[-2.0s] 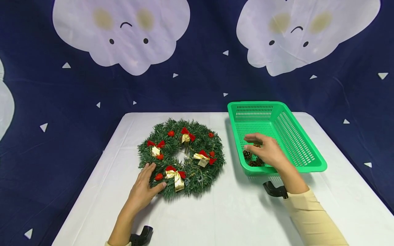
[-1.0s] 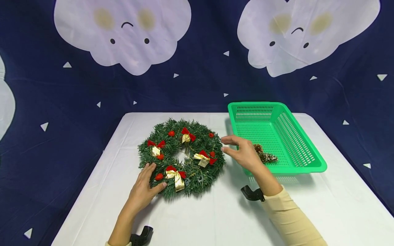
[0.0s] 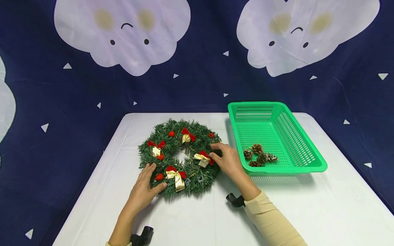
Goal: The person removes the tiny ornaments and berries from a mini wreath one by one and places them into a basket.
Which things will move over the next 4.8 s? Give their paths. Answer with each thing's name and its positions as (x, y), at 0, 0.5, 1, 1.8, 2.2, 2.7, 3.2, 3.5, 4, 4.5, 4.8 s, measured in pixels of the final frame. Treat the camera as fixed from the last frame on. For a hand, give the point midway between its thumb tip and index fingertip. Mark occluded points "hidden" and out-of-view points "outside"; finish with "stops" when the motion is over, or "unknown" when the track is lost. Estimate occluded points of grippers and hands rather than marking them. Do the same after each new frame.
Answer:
small red berry ornament: (213, 153) (213, 153) (213, 154) (213, 154) (213, 153) (212, 149) (214, 144) (219, 142) (229, 139) (239, 138) (244, 138)
right hand: (211, 150) (211, 152) (212, 153) (212, 155) (212, 153) (210, 149) (213, 144) (219, 141) (228, 138) (240, 136) (244, 137)

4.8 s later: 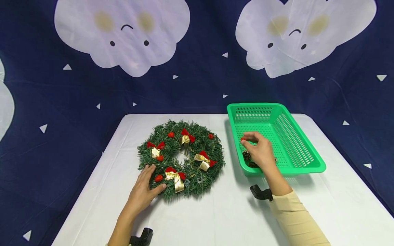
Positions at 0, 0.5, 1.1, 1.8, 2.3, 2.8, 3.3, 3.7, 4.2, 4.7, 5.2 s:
small red berry ornament: (243, 139) (248, 142) (254, 144) (253, 161) stops
right hand: (243, 138) (248, 141) (254, 143) (255, 142) (242, 140) (228, 141) (203, 151) (182, 159) (164, 170) (157, 174) (156, 177)

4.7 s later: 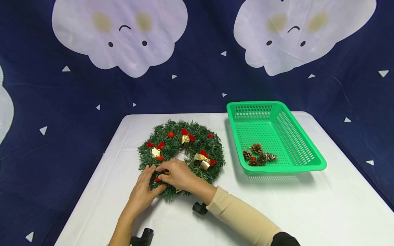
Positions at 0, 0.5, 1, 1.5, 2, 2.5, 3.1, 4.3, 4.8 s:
small red berry ornament: (158, 179) (158, 179) (158, 179) (158, 179) (158, 177) (158, 173) (166, 164) (213, 134) (227, 132)
right hand: (157, 174) (157, 177) (157, 179) (157, 179) (156, 178) (156, 172) (164, 163) (213, 134) (227, 132)

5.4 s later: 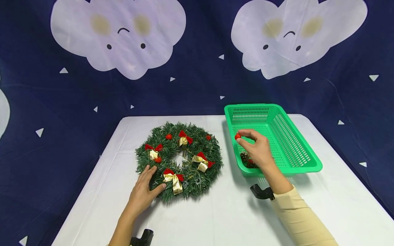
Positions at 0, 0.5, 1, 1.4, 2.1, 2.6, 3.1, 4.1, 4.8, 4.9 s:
small red berry ornament: (238, 137) (248, 139) (252, 139) (254, 141) (255, 145) (256, 158) stops
right hand: (238, 135) (248, 137) (253, 137) (254, 140) (255, 144) (256, 142) (252, 137) (230, 133) (215, 130) (213, 130)

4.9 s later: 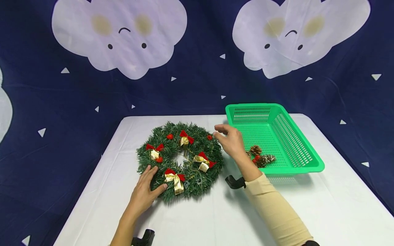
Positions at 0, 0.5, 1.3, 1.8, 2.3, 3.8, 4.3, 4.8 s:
small red berry ornament: (210, 137) (210, 137) (211, 136) (211, 136) (211, 137) (211, 130) (215, 132) (223, 134)
right hand: (215, 130) (210, 131) (210, 134) (210, 135) (210, 137) (210, 129) (215, 131) (223, 132)

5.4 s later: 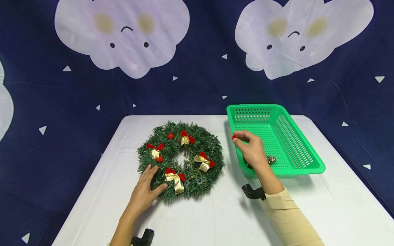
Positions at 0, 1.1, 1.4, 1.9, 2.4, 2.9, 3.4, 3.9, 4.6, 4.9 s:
small red berry ornament: (234, 137) (250, 142) (252, 144) (254, 147) (248, 164) stops
right hand: (234, 136) (249, 141) (250, 143) (253, 147) (254, 149) (245, 144) (225, 144) (208, 144) (185, 145) (179, 147)

